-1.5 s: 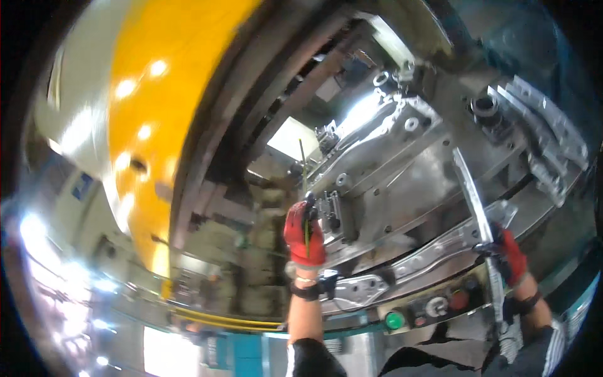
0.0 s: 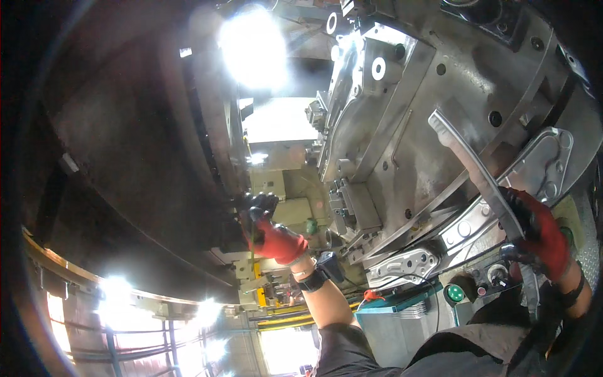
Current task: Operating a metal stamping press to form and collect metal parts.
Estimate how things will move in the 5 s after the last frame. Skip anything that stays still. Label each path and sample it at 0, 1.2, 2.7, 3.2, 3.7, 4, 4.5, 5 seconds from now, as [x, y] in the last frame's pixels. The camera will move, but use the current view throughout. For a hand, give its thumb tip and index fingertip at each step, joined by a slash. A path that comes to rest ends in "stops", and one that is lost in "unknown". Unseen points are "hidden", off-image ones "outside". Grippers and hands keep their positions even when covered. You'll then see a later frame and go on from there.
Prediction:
thin yellow-green oil brush: [253, 226] [255, 191] [346, 244] [336, 254] stops
curved stamped metal part: [495, 203] [505, 193] [377, 81] [362, 61] [355, 90] [350, 96] stops
left hand: [253, 217]/[246, 215] [258, 206]/[247, 206] [357, 233]/[364, 232] [365, 293]/[365, 290] [446, 290]/[444, 283] [472, 282]/[461, 267] [477, 266]/[465, 252] [475, 267]/[460, 257]
right hand: [510, 250]/[511, 194] [516, 244]/[517, 189] [358, 124]/[321, 126] [349, 123]/[337, 121] [368, 134]/[343, 117] [587, 179]/[586, 138] [573, 214]/[576, 177] [578, 193]/[578, 157]

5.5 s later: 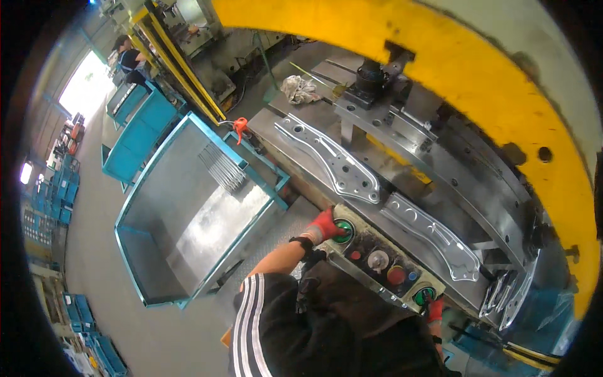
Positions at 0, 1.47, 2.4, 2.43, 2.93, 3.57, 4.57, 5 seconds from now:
curved stamped metal part: [484, 109] [484, 109] [484, 109] [484, 109] [475, 109] [430, 139] [329, 163] [329, 159]
curved stamped metal part: [432, 236] [478, 232] [527, 218] [528, 220] [518, 222] [512, 231] [507, 109] [494, 108]
left hand: [343, 232]/[335, 206] [380, 224]/[382, 203] [495, 280]/[519, 238] [500, 269]/[524, 227] [485, 119]/[487, 111] [405, 122]/[436, 91] [316, 168]/[324, 140] [302, 189]/[300, 167]
right hand: [425, 296]/[436, 286] [462, 270]/[485, 247] [529, 206]/[517, 197] [529, 207]/[519, 198] [525, 210]/[517, 205] [530, 214]/[520, 210] [498, 116]/[501, 109] [483, 115]/[481, 101]

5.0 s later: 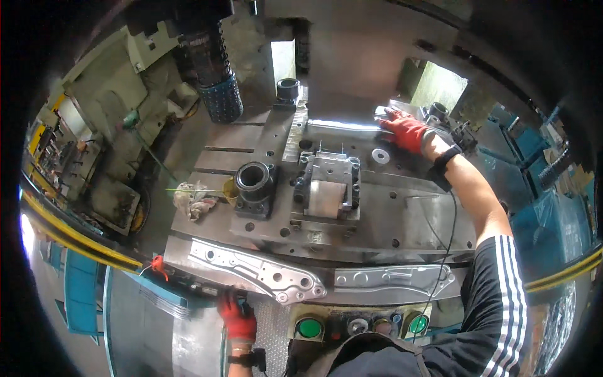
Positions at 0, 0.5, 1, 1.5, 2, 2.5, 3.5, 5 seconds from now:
curved stamped metal part: [396, 121] [390, 130] [390, 130] [390, 130] [390, 130] [390, 130] [390, 130] [256, 292]
curved stamped metal part: [394, 279] [394, 279] [394, 279] [394, 279] [394, 279] [401, 283] [467, 210] [457, 206]
left hand: [248, 308]/[233, 291] [304, 323]/[293, 308] [303, 321]/[283, 306] [302, 322]/[281, 309] [298, 319]/[283, 307] [311, 333]/[300, 309] [474, 280]/[466, 243] [251, 277]/[205, 281]
right hand: [385, 134]/[378, 118] [458, 294]/[464, 280] [409, 311]/[420, 298] [409, 309]/[416, 298] [416, 311]/[425, 290] [394, 293]/[390, 268] [468, 194]/[453, 190] [470, 183]/[456, 181]

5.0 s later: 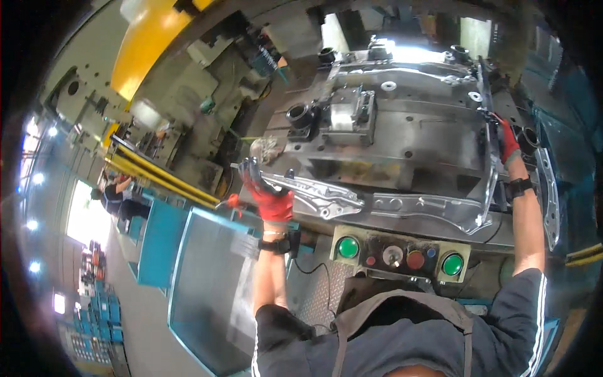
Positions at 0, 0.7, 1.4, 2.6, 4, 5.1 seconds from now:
curved stamped metal part: [297, 191] [304, 198] stops
curved stamped metal part: [491, 141] [501, 148] [421, 64] [410, 72] stops
curved stamped metal part: [429, 208] [429, 208] [429, 208] [429, 208] [433, 210] [484, 155]
left hand: [291, 174]/[254, 162] [296, 198]/[304, 177] [303, 218]/[291, 192] [337, 252]/[327, 239] [341, 249]/[330, 241] [441, 231]/[448, 176]
right hand: [497, 115]/[485, 115] [501, 119]/[492, 116] [419, 76]/[407, 64] [446, 261]/[455, 250] [443, 234]/[455, 210] [482, 158]/[487, 137]

